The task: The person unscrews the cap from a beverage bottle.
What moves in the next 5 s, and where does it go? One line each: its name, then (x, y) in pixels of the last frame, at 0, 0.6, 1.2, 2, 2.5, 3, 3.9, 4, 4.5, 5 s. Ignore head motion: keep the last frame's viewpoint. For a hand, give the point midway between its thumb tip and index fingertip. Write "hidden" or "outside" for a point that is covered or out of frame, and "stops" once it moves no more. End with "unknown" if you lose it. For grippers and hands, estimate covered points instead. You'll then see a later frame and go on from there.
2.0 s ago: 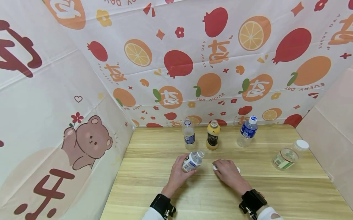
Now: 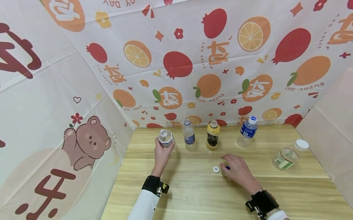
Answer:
white bottle cap with blue logo top: (253, 120) (253, 120) (253, 120) (253, 120) (253, 120) (253, 120) (253, 120) (253, 120) (256, 122) (261, 126)
left hand: (166, 140) (165, 137) (166, 139) (162, 153) (166, 163) (174, 165) (179, 169) (179, 169) (180, 168) (183, 166)
right hand: (221, 164) (221, 164) (220, 164) (234, 148) (250, 136) (256, 128) (252, 126) (252, 126) (254, 128) (254, 132)

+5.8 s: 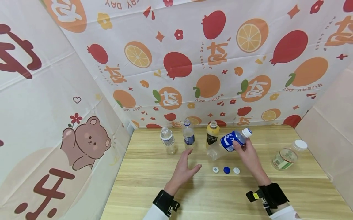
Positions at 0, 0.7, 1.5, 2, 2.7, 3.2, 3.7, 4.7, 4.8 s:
sports drink bottle with bright blue label: (229, 143) (212, 150) (209, 153) (205, 160) (204, 166) (204, 167) (203, 164) stops
white bottle cap with blue logo top: (247, 132) (227, 137) (221, 141) (218, 149) stops
left hand: (195, 159) (208, 153) (208, 154) (204, 162) (206, 168) (207, 170) (205, 166) stops
right hand: (239, 138) (218, 144) (214, 148) (217, 149) (214, 156) (212, 155) (212, 152) (215, 152) (215, 153)

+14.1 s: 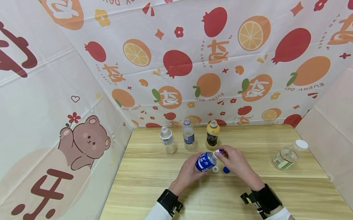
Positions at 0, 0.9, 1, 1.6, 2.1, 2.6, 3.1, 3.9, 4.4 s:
white bottle cap with blue logo top: (219, 152) (220, 152) (221, 152) (234, 155) (242, 161) (247, 168) stops
right hand: (216, 154) (217, 154) (217, 154) (232, 157) (241, 163) (247, 170) (245, 173) (239, 160) (225, 156)

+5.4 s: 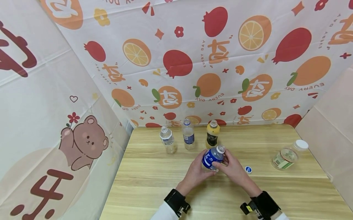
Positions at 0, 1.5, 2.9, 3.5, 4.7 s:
sports drink bottle with bright blue label: (212, 159) (235, 135) stops
left hand: (211, 163) (192, 166) (190, 164) stops
right hand: (216, 156) (239, 129) (245, 132) (270, 132) (305, 148)

